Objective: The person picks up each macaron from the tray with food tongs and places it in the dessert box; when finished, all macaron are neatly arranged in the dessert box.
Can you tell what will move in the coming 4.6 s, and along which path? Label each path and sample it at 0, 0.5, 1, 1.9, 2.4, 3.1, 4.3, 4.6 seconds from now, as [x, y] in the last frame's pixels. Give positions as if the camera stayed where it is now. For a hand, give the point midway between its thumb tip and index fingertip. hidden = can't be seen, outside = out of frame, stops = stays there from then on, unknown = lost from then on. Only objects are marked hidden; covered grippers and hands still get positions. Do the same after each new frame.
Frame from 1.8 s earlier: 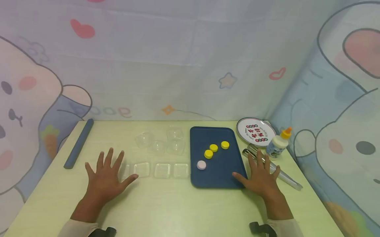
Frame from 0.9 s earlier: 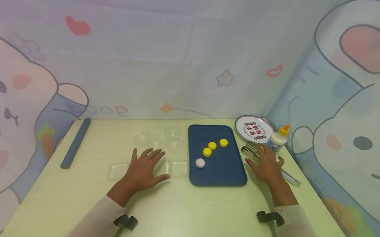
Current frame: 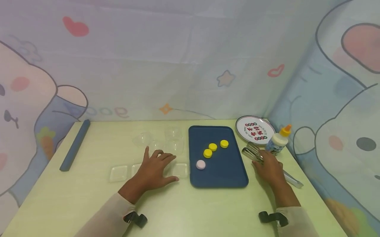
metal food tongs: [273, 167] [272, 167] [270, 167] [263, 162] [254, 158] [247, 157] [244, 157] [241, 157]
yellow macaron: [224, 144] [224, 144] [224, 144] [224, 144] [224, 144] [224, 144] [221, 140] [209, 149]
right hand: [251, 153] [253, 155] [253, 154] [246, 149] [238, 146] [232, 145] [227, 145] [225, 146]

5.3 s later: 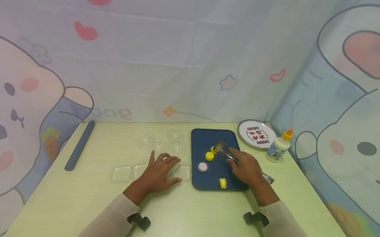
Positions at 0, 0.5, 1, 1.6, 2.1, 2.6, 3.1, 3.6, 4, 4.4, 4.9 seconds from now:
metal food tongs: [243, 163] [242, 163] [241, 162] [238, 163] [227, 167] [219, 172] [214, 173] stops
yellow macaron: [223, 184] [233, 183] stops
yellow macaron: [214, 150] [214, 150] [215, 150] [212, 149] [198, 156] [189, 164] [183, 169] [181, 170] stops
right hand: [225, 152] [225, 152] [224, 151] [221, 152] [210, 158] [201, 164] [195, 167] stops

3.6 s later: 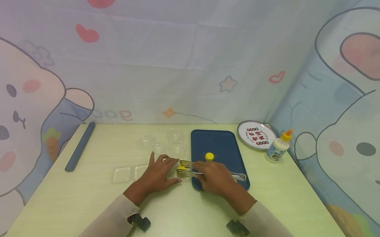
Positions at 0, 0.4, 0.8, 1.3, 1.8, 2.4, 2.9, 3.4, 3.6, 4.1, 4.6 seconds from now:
metal food tongs: [211, 172] [211, 172] [211, 173] [213, 172] [223, 171] [237, 170] stops
left hand: [180, 166] [180, 166] [180, 166] [180, 165] [170, 165] [164, 165] stops
right hand: [192, 168] [192, 168] [192, 168] [194, 166] [202, 163] [219, 158] [222, 158] [219, 158] stops

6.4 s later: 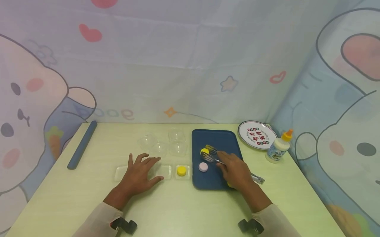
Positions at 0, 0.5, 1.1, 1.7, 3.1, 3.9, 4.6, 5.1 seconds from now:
metal food tongs: [233, 167] [221, 165] [209, 167] [196, 168] [189, 165] [196, 165] [216, 169] [234, 172]
yellow macaron: [204, 153] [193, 153] [179, 158] [166, 167] [162, 169] stops
left hand: [162, 164] [162, 165] [162, 164] [162, 164] [162, 164] [158, 162] [146, 162] [145, 163]
right hand: [214, 156] [203, 156] [191, 159] [178, 165] [175, 167] [179, 163] [197, 163] [213, 164]

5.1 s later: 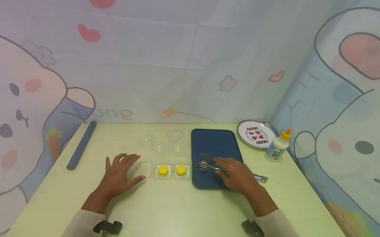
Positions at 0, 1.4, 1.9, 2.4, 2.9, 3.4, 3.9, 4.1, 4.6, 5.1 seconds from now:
metal food tongs: [233, 171] [261, 178] [263, 181] [262, 180] [251, 174] [239, 168] [221, 162] [214, 161] [198, 162] [182, 164]
yellow macaron: [232, 181] [232, 181] [232, 181] [231, 177] [221, 170] [210, 166] [194, 160] [187, 160] [171, 161] [156, 163]
right hand: [212, 164] [238, 172] [241, 175] [239, 173] [230, 168] [220, 164] [204, 158] [197, 158] [182, 158] [168, 159]

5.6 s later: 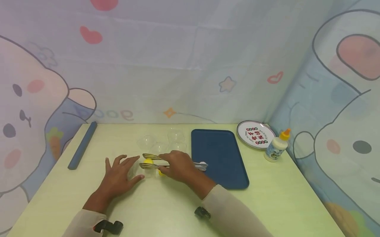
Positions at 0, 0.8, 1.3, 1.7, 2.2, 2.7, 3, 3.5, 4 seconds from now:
metal food tongs: [174, 165] [169, 164] [167, 165] [167, 165] [171, 164] [183, 165] [192, 166] [207, 168] [224, 170]
yellow macaron: [148, 163] [144, 165] [143, 167] stops
left hand: [143, 163] [143, 161] [143, 161] [143, 162] [136, 162] [127, 165] [126, 165] stops
right hand: [159, 159] [154, 162] [154, 163] [154, 163] [157, 160] [168, 159] [176, 160] [191, 161] [205, 161]

